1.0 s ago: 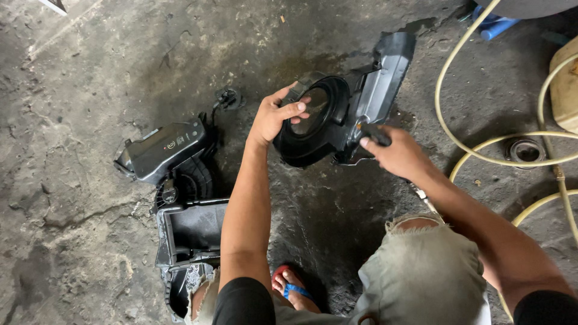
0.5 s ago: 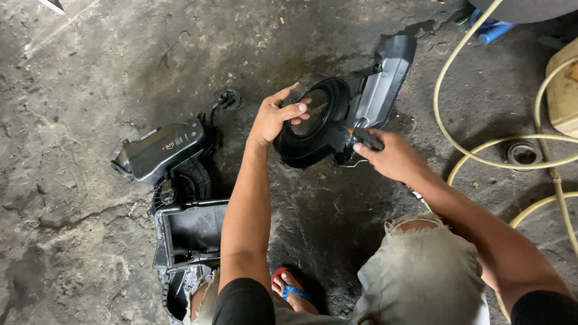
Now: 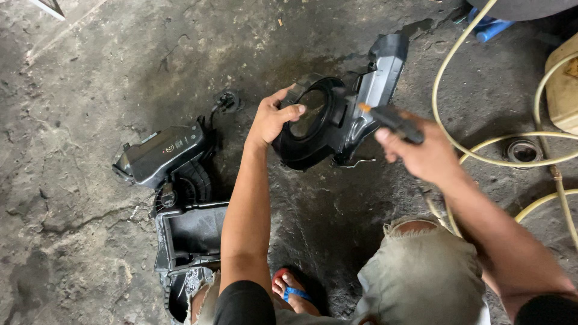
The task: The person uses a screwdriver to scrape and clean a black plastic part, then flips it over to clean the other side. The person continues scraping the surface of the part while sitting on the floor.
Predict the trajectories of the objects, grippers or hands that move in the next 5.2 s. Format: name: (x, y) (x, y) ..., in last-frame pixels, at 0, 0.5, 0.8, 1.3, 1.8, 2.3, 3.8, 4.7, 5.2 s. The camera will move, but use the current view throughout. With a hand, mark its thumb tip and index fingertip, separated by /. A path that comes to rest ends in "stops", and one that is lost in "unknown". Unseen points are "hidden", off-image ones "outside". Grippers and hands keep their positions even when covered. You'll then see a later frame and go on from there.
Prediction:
black plastic blower cover with round opening: (344, 115) (308, 129) (314, 148) (321, 143) stops
black spray gun with orange nozzle: (396, 123) (425, 158) (419, 171) (409, 183) (407, 187) (412, 187) (425, 182) stops
left hand: (302, 108)/(297, 85) (244, 127)/(247, 125) (281, 153)/(278, 148) (374, 178)/(367, 172) (378, 176)/(371, 178) (379, 176)/(370, 182) (375, 179)/(372, 179) (374, 168)/(372, 169) (375, 165)/(371, 159)
right hand: (381, 137)/(384, 122) (410, 165)/(418, 177) (407, 178)/(416, 191) (399, 189)/(402, 193) (396, 194)/(400, 199) (401, 193)/(408, 203) (413, 183)/(415, 182) (414, 190)/(413, 188) (414, 187)/(414, 187)

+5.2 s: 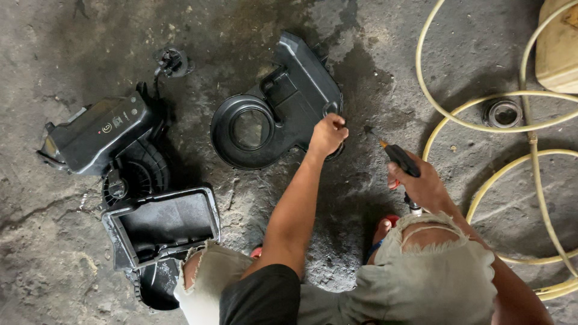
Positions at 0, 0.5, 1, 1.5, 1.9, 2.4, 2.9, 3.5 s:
black spray gun with orange nozzle: (403, 161) (402, 161) (401, 162) (401, 163) (400, 163) (400, 163) (394, 163) (388, 153)
left hand: (345, 129)/(341, 121) (341, 137)/(342, 132) (338, 136)/(338, 130) (338, 139)/(334, 124) (339, 135)/(340, 123) (339, 130)/(332, 123) stops
right hand: (390, 164)/(388, 160) (390, 165)/(389, 161) (389, 166)/(389, 157) (388, 167)/(388, 161) (388, 167)/(388, 163) (388, 168)/(388, 164) (384, 169)/(384, 171) (375, 162)/(376, 153)

